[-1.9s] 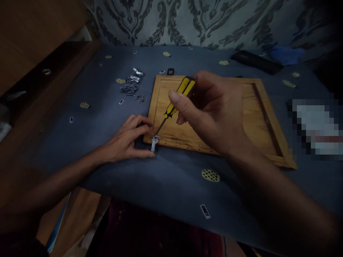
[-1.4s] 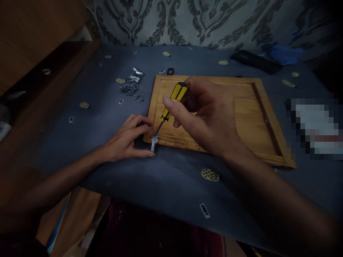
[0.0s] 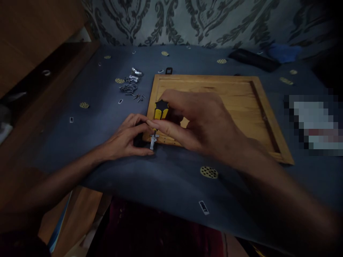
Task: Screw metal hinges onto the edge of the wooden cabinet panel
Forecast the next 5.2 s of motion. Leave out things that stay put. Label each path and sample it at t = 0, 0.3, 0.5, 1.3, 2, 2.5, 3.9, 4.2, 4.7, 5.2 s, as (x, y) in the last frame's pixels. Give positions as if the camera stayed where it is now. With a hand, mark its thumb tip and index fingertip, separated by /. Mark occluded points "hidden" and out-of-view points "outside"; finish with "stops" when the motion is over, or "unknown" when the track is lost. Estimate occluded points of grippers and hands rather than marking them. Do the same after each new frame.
yellow and black screwdriver: (160, 116) (160, 115) (160, 115) (175, 105) (164, 112) (164, 113) (162, 117) (164, 117) hidden (184, 98)
right hand: (141, 118)/(172, 123) (140, 116)/(172, 121) (140, 114)/(169, 120) (159, 95)/(181, 104) (145, 112)/(182, 119) (144, 115)/(174, 121) (145, 122)/(168, 124) (152, 124)/(170, 127) (157, 90)/(189, 102) (179, 83)/(191, 93)

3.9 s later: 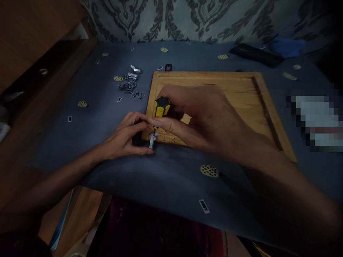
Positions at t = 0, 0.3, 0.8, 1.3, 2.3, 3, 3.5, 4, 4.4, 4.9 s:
yellow and black screwdriver: (160, 114) (161, 115) (179, 95) (184, 97) (179, 104) stops
small metal screw: hidden hidden hidden hidden hidden hidden (157, 101) (154, 133) stops
right hand: (142, 120)/(167, 122) (149, 122)/(169, 125) (154, 85)/(188, 99) (178, 80)/(191, 90) (139, 98)/(142, 92) (138, 96)/(141, 90) (151, 99)/(153, 100) (155, 131)/(153, 133) (156, 132)/(153, 134) (158, 132)/(154, 136)

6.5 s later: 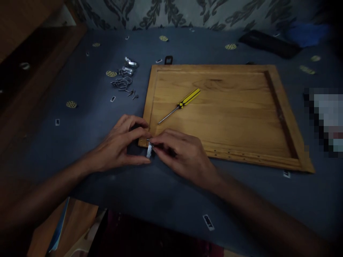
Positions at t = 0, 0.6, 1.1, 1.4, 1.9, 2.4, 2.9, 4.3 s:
right hand: (154, 145)/(147, 146) (152, 144)/(148, 147) (153, 143)/(148, 148) (153, 144)/(150, 148) (156, 145)/(152, 149) (157, 146)/(154, 151) (158, 143)/(154, 146) (155, 147)/(149, 137)

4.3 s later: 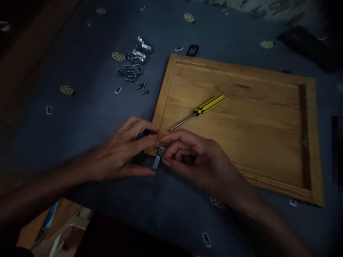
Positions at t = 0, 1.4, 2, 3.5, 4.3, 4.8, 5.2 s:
left hand: (156, 172)/(165, 148) (157, 170)/(161, 147) (154, 167)/(158, 147) stops
right hand: (163, 159)/(158, 146) (152, 158)/(162, 137) (195, 145)/(196, 144) (162, 153)/(150, 155) (161, 156)/(149, 154) (159, 153)/(151, 158) (160, 154)/(153, 160)

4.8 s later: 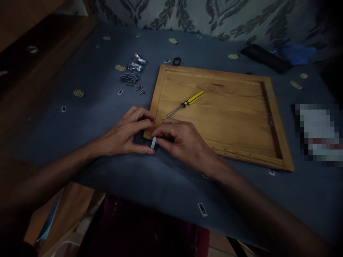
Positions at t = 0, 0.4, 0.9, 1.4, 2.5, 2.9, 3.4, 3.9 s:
yellow and black screwdriver: (185, 104) (185, 104) (185, 104) (185, 104) (195, 119) (214, 112) (211, 130) (204, 131)
right hand: (157, 138)/(150, 140) (157, 137)/(151, 141) (158, 140)/(151, 135) (195, 106)/(189, 90) (195, 123)/(194, 118) (212, 113)/(223, 111) (211, 113)/(212, 122) (201, 116)/(206, 123)

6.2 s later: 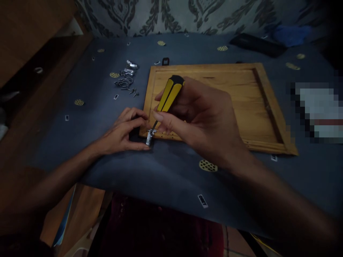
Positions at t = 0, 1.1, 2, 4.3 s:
yellow and black screwdriver: (163, 107) (171, 105) (168, 107) (180, 101)
right hand: (144, 113)/(161, 111) (147, 112)/(176, 116) (146, 116)/(166, 116) (152, 106)/(176, 115)

